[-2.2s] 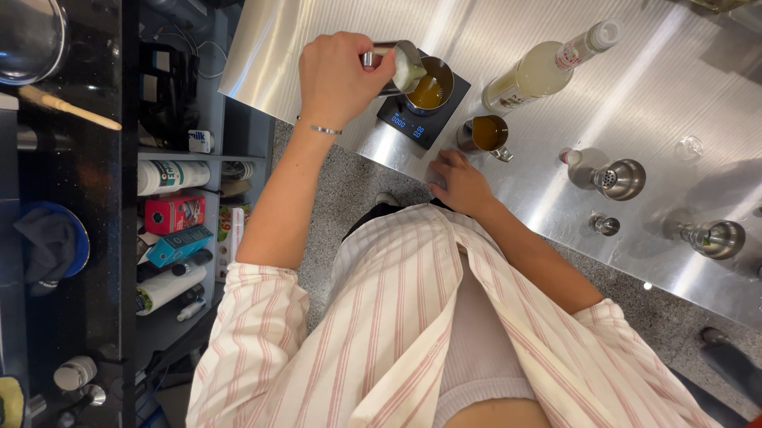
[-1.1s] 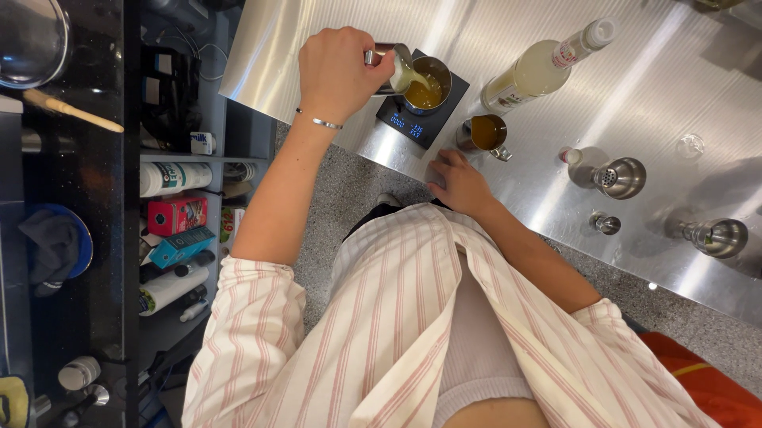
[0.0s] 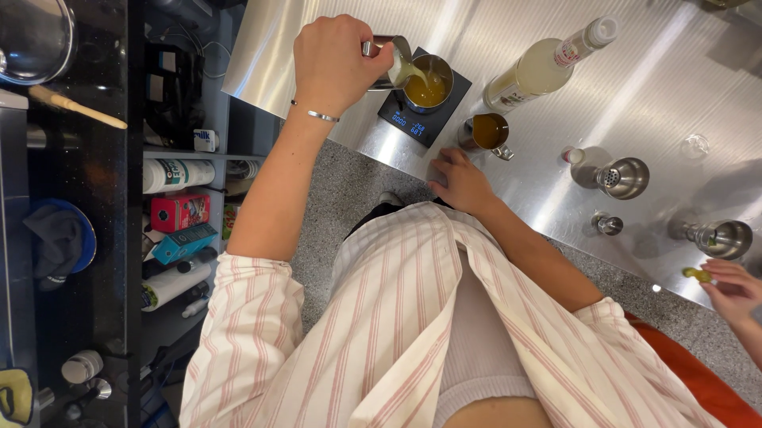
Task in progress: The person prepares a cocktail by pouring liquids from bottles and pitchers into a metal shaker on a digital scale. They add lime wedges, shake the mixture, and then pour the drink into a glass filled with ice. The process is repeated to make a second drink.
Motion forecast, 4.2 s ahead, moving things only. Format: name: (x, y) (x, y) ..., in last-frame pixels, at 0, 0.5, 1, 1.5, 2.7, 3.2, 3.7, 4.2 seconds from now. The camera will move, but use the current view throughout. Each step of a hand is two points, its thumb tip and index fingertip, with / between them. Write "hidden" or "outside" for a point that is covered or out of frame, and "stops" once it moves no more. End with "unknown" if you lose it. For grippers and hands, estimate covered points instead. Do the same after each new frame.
small steel pitcher of pale juice: (389, 63) (386, 64) (386, 65) (388, 65) (437, 160) (479, 170) stops
left hand: (386, 45)/(364, 58) (384, 46)/(362, 58) (384, 50)/(363, 61) (384, 48)/(361, 61) (401, 165)/(417, 179) (453, 191)/(443, 178) (500, 196)/(574, 168) (429, 175)/(493, 177)
right hand: (432, 187)/(434, 164) (430, 187)/(432, 163) (430, 188)/(433, 164) (431, 187)/(433, 163) (471, 211)/(467, 200) (541, 242)/(532, 233) (608, 207)/(608, 192) (513, 209)/(515, 200)

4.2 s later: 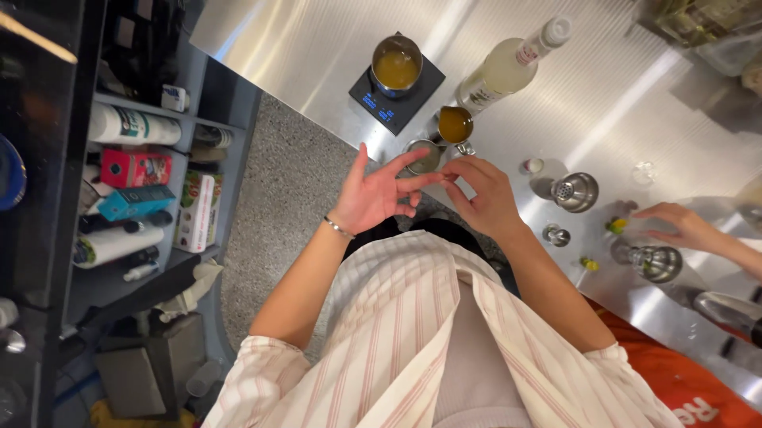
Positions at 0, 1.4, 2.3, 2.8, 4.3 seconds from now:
small split green citrus fruit: (617, 224) (617, 193) (574, 190) (592, 200) (684, 186)
left hand: (357, 139)/(428, 148) (483, 147)/(508, 153) (556, 203)/(567, 175) (569, 212)/(582, 188) (570, 204)/(570, 144)
right hand: (445, 182)/(447, 173) (605, 192)/(633, 181) (566, 204)/(583, 181) (583, 209)/(597, 186) (693, 192)/(681, 168)

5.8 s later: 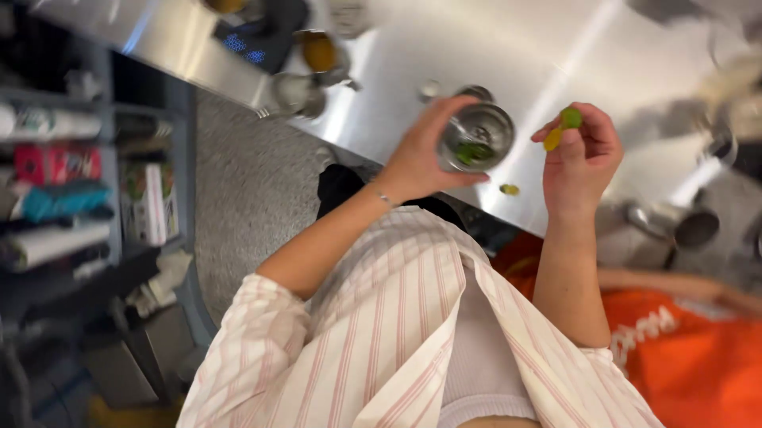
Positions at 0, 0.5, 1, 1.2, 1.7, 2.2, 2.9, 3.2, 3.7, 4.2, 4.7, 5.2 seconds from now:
steel cocktail shaker tin: (229, 6) (229, 6) (229, 6) (229, 6) (229, 6) (229, 6) (229, 6) (229, 6) (229, 6) (181, 61) (248, 165) (458, 213)
steel strainer cup with green citrus pieces: (476, 137) (159, 14) (191, 11) (199, 13) (205, 12) (206, 21) (439, 55) (445, 69) stops
small split green citrus fruit: (563, 126) (350, 31) (248, 3) (254, 4) outside (369, 105) (389, 119) (396, 124) stops
left hand: (485, 179)/(475, 101) (200, 37)/outside (209, 42)/outside (209, 44)/outside (205, 45)/outside (198, 62)/outside (436, 86)/(418, 27) (445, 94)/(421, 43) (250, 71)/(172, 18) (233, 81)/(175, 31) (285, 190)/(224, 129) (234, 247)/(299, 178)
right hand: (569, 128)/(574, 109) (268, 51)/(272, 21) (144, 7)/outside (153, 8)/outside outside (282, 106)/(291, 76) (380, 148)/(391, 127) (429, 148)/(422, 151) (380, 119)/(370, 90) (446, 181)/(353, 177) (296, 210)/(292, 130) (436, 242)/(476, 179)

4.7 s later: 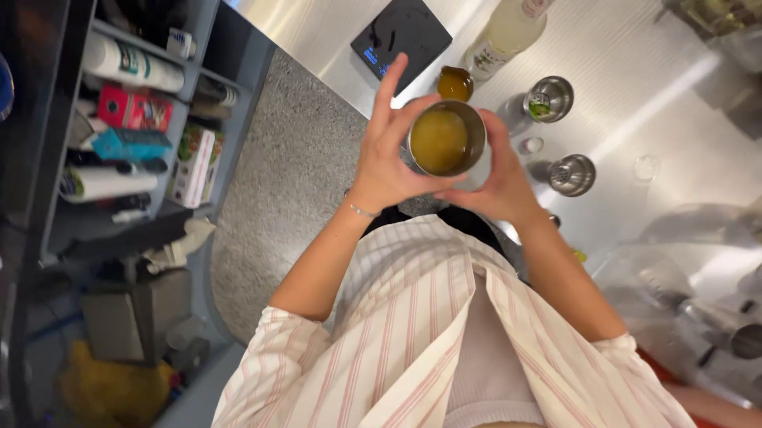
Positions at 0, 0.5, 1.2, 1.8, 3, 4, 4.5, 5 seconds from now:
steel cocktail shaker tin: (444, 139) (588, 221) outside outside outside outside outside outside
left hand: (460, 173)/(437, 98) (397, 216)/(482, 165) (628, 364)/(615, 338) outside outside outside outside outside
right hand: (442, 194)/(472, 117) (557, 259)/(624, 209) outside outside outside outside outside outside

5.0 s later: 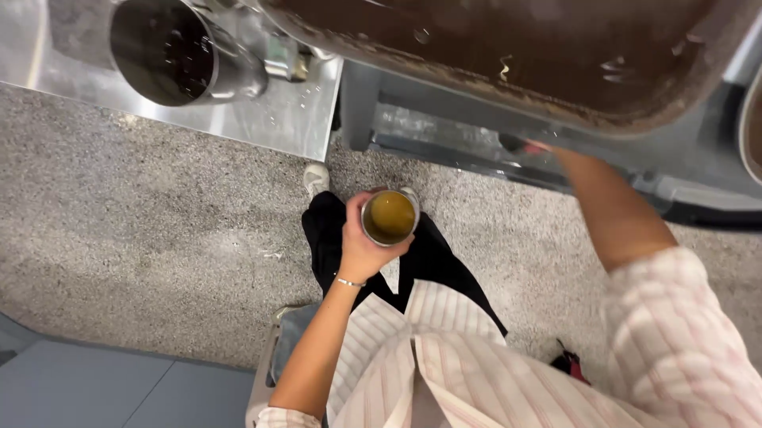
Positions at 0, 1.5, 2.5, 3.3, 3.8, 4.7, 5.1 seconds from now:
steel cocktail shaker tin: (389, 218) (257, 198) (261, 49) (151, 61) outside outside outside
metal ice scoop: (514, 143) hidden (405, 133) hidden hidden hidden hidden
left hand: (411, 236)/(374, 195) (356, 219)/(318, 172) (366, 122)/(367, 57) (336, 138)/(311, 71) (211, 178)/(169, 124) outside outside
right hand: (469, 107)/(467, 101) (448, 107)/(450, 114) (427, 146)/(421, 151) (422, 84)/(435, 58) (398, 125)/(384, 118) outside outside

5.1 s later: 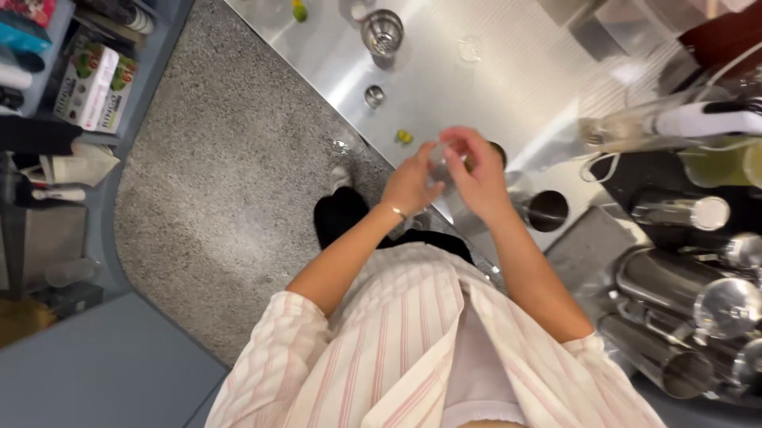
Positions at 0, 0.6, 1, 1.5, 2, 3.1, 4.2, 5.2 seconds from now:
steel cocktail shaker tin: (491, 158) (491, 158) (491, 158) (572, 245) (592, 246) (568, 220) (622, 185) outside
steel shaker strainer lid: (382, 33) (385, 77) (569, 222) (554, 226) (571, 232) (572, 219) (590, 219) outside
small steel shaker cap: (375, 96) (370, 133) (448, 147) (594, 243) (594, 245) (574, 221) (571, 241) outside
left hand: (442, 186)/(433, 141) (384, 148)/(383, 124) (432, 127)/(437, 133) (545, 232)/(565, 210) (566, 246)/(598, 209) (548, 251)/(582, 195) (638, 133)/(643, 120) outside
right hand: (448, 153)/(446, 135) (377, 100)/(384, 53) (550, 249)/(571, 204) (515, 219)/(566, 211) (561, 240)/(574, 203) (589, 225)/(612, 232) (570, 267)/(622, 224) outside

